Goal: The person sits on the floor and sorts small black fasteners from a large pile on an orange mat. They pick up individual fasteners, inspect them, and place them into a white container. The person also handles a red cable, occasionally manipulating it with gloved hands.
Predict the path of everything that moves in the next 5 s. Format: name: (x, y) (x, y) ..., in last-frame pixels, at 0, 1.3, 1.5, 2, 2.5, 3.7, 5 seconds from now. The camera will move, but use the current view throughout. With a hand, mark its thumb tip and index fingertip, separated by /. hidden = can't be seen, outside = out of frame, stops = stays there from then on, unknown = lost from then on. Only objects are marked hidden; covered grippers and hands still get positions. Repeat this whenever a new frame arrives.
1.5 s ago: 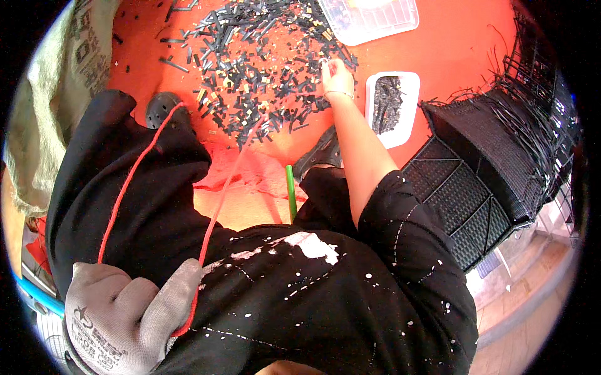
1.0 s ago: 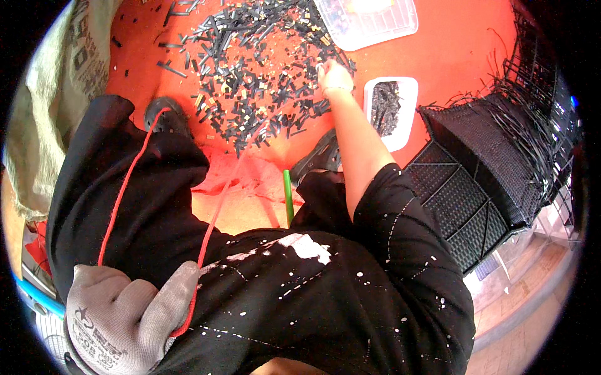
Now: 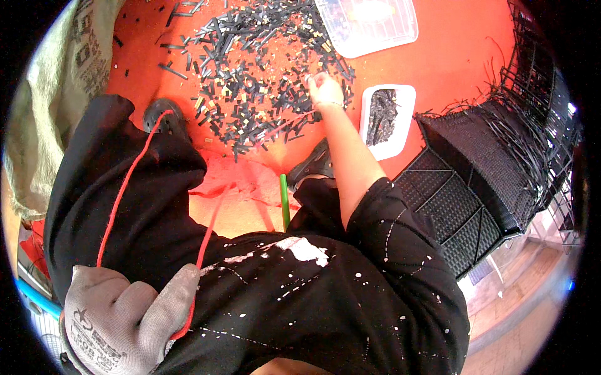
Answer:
clear plastic lid with yellow handle: (368, 20) (368, 20) (368, 20) (369, 14) (405, 12) (409, 17) (409, 17)
red cord with round magnet: (218, 204) (218, 192) (234, 199) (203, 184) (200, 181) (207, 181) (208, 177)
right hand: (309, 77)/(314, 81) (303, 53)/(309, 53) (304, 50)/(311, 54) (334, 52)/(341, 47) (408, 52)/(412, 51) (307, 52)/(312, 54) (321, 44)/(327, 47)

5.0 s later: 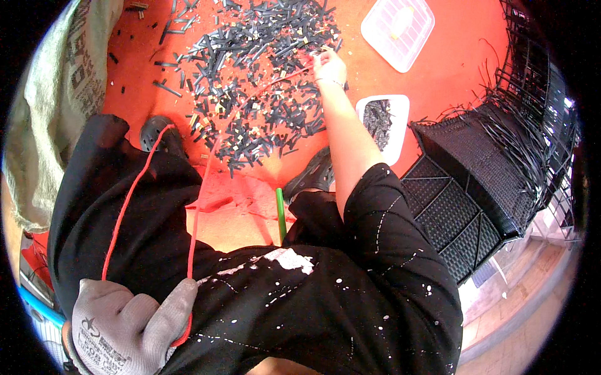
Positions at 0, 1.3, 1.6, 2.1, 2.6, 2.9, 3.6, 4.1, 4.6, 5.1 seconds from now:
red cord with round magnet: (201, 197) (202, 199) (177, 198) (204, 198) (200, 201) (188, 199) (193, 198) (188, 205) (189, 209) (185, 210)
right hand: (312, 56)/(317, 59) (302, 58)/(308, 61) (269, 61)/(274, 62) (287, 56)/(292, 57) (288, 41)/(293, 42) (285, 46)/(289, 52) (286, 49)/(291, 47) (268, 50)/(275, 49) (253, 57)/(259, 55) (249, 65)/(255, 64)

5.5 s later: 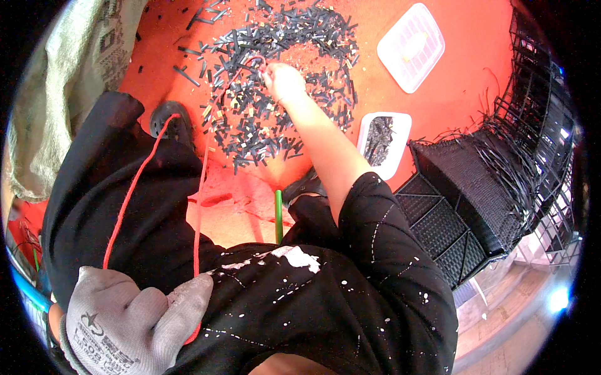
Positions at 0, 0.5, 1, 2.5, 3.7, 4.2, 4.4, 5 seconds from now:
red cord with round magnet: (200, 197) (210, 197) (197, 198) (320, 367) (315, 325) (313, 338) (315, 341) (321, 337)
clump of small metal fasteners: hidden hidden hidden (325, 371) (338, 323) (341, 336) (341, 339) hidden
left hand: (182, 329)/(199, 285) (185, 332)/(199, 284) (185, 332)/(202, 290) outside/(327, 372) (317, 362)/(339, 333) (307, 370)/(326, 355) (309, 359)/(319, 350) (321, 344)/(326, 328)
right hand: (264, 74)/(271, 73) (289, 66)/(294, 68) (269, 68)/(273, 69) (337, 354)/(321, 359) (339, 291)/(319, 309) (347, 312)/(333, 307) (377, 331)/(349, 313) (353, 342)/(348, 323)

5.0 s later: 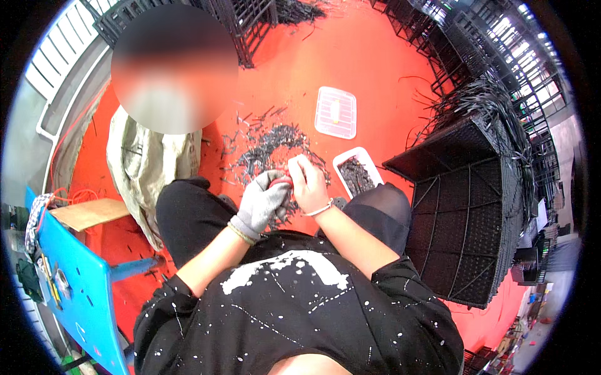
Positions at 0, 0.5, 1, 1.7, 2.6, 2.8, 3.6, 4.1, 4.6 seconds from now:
red cord with round magnet: (283, 180) (281, 178) (281, 181) (283, 181) (281, 177) (278, 176) (280, 171) stops
clump of small metal fasteners: hidden hidden (293, 178) (296, 177) (293, 174) (317, 165) hidden hidden hidden
left hand: (285, 184)/(287, 181) (285, 182)/(287, 187) (284, 186)/(281, 195) (285, 184)/(286, 190) (284, 181)/(286, 187) (277, 177)/(281, 183) (273, 169)/(275, 176) (278, 167)/(281, 172) (276, 168)/(274, 173)
right hand: (290, 164)/(291, 168) (290, 164)/(288, 171) (292, 164)/(283, 174) (291, 161)/(289, 174) (295, 161)/(287, 171) (318, 146)/(314, 159) (385, 152)/(384, 153) (380, 155)/(382, 156) (374, 131)/(373, 124)

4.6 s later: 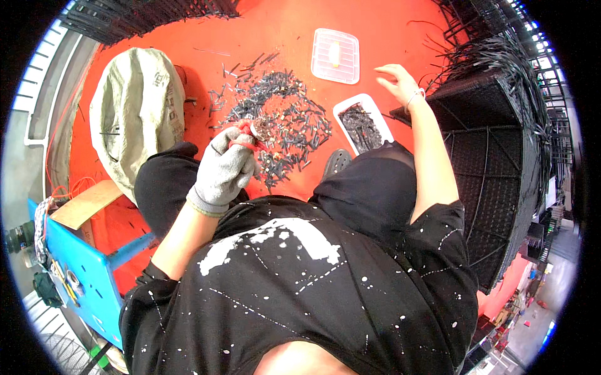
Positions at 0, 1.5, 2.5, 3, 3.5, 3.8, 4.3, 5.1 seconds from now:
red cord with round magnet: (248, 137) (264, 180) (264, 174) (262, 167) (244, 154) (248, 145) (255, 130) (254, 130)
left hand: (244, 137)/(243, 143) (260, 194)/(258, 167) (262, 181)/(255, 169) (265, 177)/(259, 164) (249, 162)/(241, 162) (248, 151)/(247, 148) (258, 135)/(251, 140) (257, 134)/(256, 134)
right hand: (376, 78)/(375, 70) (271, 134)/(271, 170) (274, 137)/(271, 167) (272, 137)/(282, 159) (378, 63)/(384, 88) (389, 86)/(391, 96) (387, 109)/(389, 110) (379, 115)/(383, 117)

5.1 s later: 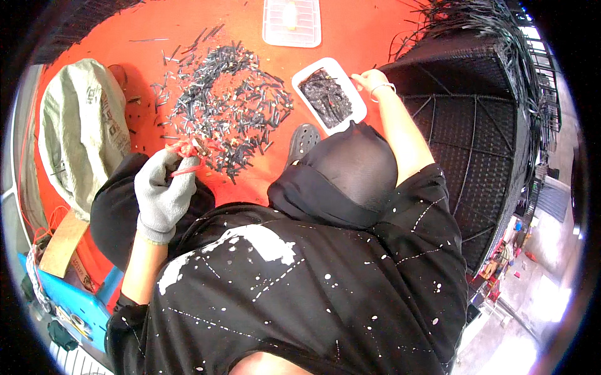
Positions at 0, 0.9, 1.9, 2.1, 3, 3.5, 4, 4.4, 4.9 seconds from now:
red cord with round magnet: (188, 153) (159, 174) (173, 175) (181, 162) (210, 193) (201, 180) (205, 179) (203, 176) (209, 179)
left hand: (192, 158)/(191, 157) (164, 193)/(172, 162) (103, 225)/(110, 209) (120, 227)/(128, 216) (146, 193)/(150, 173) (145, 192)/(148, 173) (141, 196)/(145, 176) (140, 197)/(145, 178) (142, 193)/(146, 171)
right hand: (356, 83)/(360, 85) (178, 210)/(176, 191) (479, 36)/(473, 34) outside (297, 113)/(304, 116) (285, 83)/(292, 84) (289, 83)/(295, 83) (297, 78)/(301, 79) (303, 67)/(312, 66)

